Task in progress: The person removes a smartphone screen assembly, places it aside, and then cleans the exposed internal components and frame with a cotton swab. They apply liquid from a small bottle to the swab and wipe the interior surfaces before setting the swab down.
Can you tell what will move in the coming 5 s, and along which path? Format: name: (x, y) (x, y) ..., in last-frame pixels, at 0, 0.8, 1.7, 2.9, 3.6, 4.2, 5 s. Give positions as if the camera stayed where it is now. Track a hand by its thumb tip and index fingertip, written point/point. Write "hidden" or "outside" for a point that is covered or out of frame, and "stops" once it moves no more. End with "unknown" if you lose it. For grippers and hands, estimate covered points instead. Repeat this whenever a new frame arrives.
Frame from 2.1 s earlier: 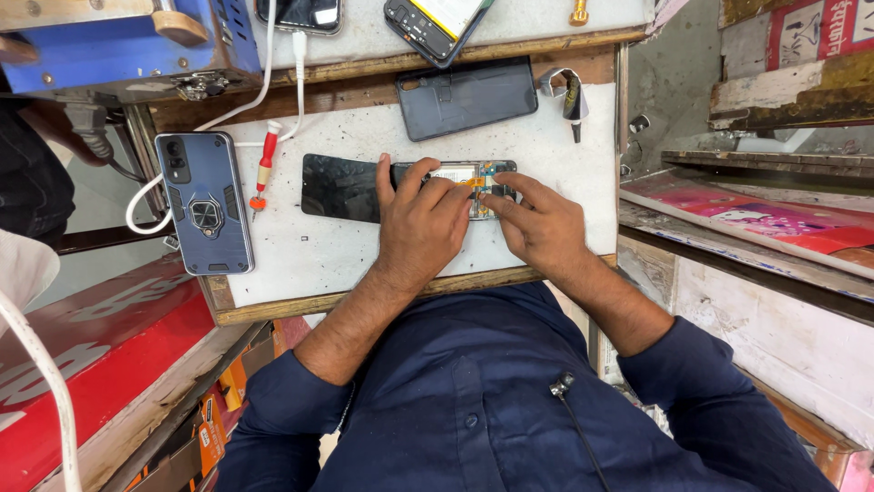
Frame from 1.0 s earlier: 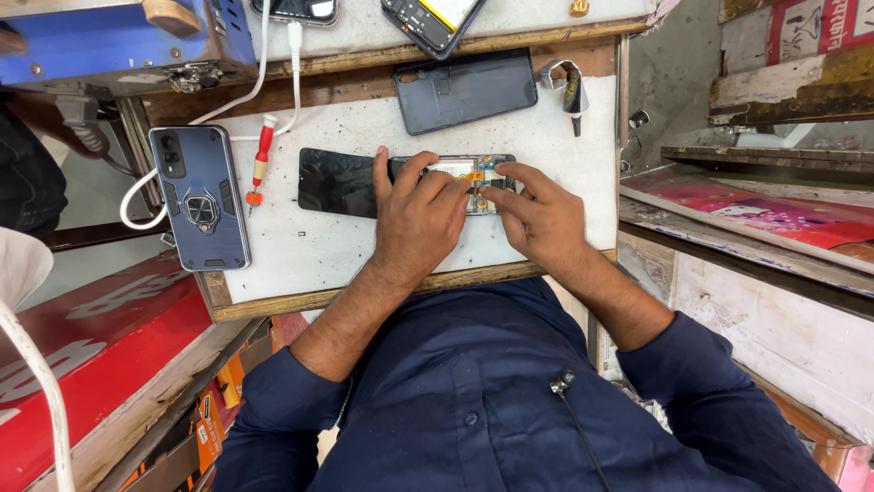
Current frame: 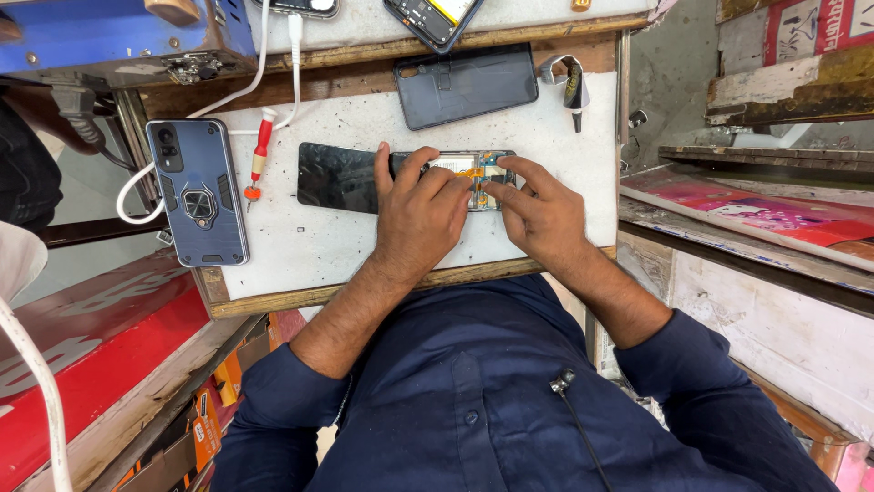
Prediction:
right hand: (509, 195)/(485, 184) (521, 194)/(501, 178) (502, 220)/(491, 193) (493, 219)/(487, 192) (489, 215)/(483, 184) (485, 212)/(477, 182) (497, 204)/(495, 173)

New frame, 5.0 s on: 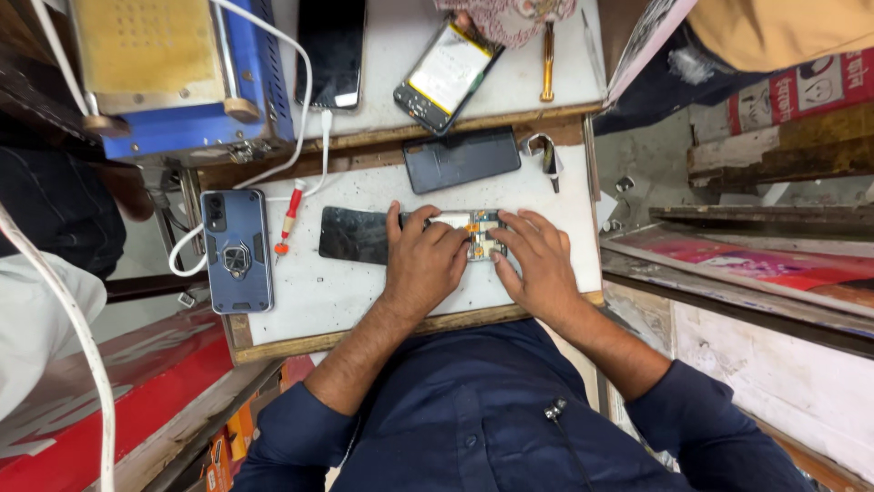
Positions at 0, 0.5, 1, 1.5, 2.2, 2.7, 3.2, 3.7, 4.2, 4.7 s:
right hand: (496, 259)/(493, 232) (494, 263)/(485, 240) (492, 270)/(481, 247) (490, 269)/(481, 247) (483, 266)/(478, 239) (484, 263)/(480, 235) (489, 256)/(486, 226) (486, 254)/(480, 226) (481, 259)/(474, 237) (486, 265)/(481, 235)

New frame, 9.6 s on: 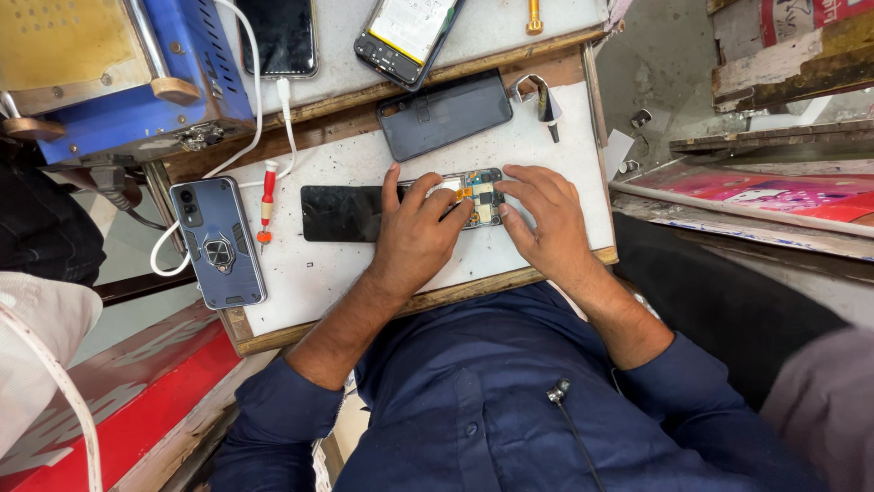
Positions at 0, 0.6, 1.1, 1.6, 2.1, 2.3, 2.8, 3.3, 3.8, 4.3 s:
left hand: (461, 218)/(468, 205) (460, 217)/(468, 205) (450, 204)/(459, 184) (454, 204)/(457, 200) (455, 208)/(456, 202) (458, 211)/(462, 199) (455, 239)/(452, 198) (394, 247)/(396, 195) (375, 216)/(356, 176) (357, 234)/(339, 199)
right hand: (503, 211)/(499, 186) (503, 210)/(500, 186) (502, 209)/(497, 185) (500, 206)/(495, 185) (493, 220)/(483, 196) (487, 225)/(477, 199) (493, 222)/(487, 194) (497, 221)/(489, 194) stops

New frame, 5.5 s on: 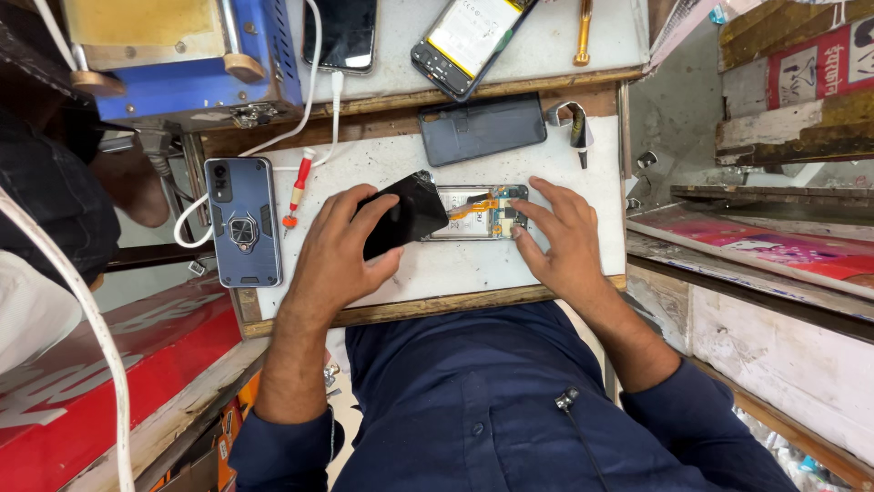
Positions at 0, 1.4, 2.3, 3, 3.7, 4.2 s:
cracked black screen assembly: (392, 219) (365, 196) (364, 195) (363, 196) (365, 190) (436, 230)
left hand: (395, 251)/(390, 199) (443, 234)/(425, 203) (391, 219)/(352, 177) (444, 229)/(433, 196) (400, 208)/(370, 164) (443, 264)/(455, 217)
right hand: (518, 232)/(515, 204) (505, 244)/(502, 215) (510, 239)/(503, 204) (513, 239)/(529, 206) (510, 211)/(521, 164) (515, 200)/(516, 160)

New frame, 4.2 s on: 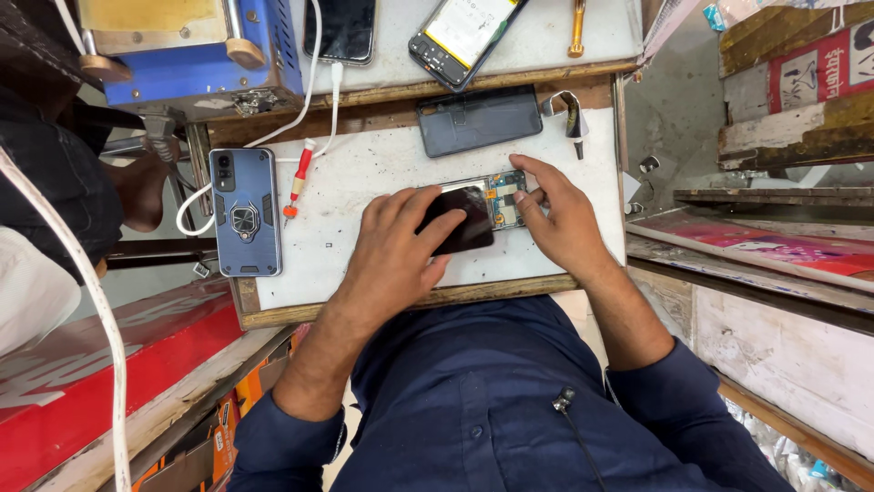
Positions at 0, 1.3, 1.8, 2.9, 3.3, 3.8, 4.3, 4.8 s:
cracked black screen assembly: (436, 225) (395, 245) (385, 227) stops
left hand: (443, 260)/(455, 213) (407, 284)/(419, 229) (474, 240)/(472, 207) (480, 226)/(480, 209) stops
right hand: (515, 198)/(515, 158) (480, 243)/(467, 238) (497, 215)/(492, 199) (500, 209)/(516, 193) (509, 230)/(513, 202) (499, 250)/(496, 212) stops

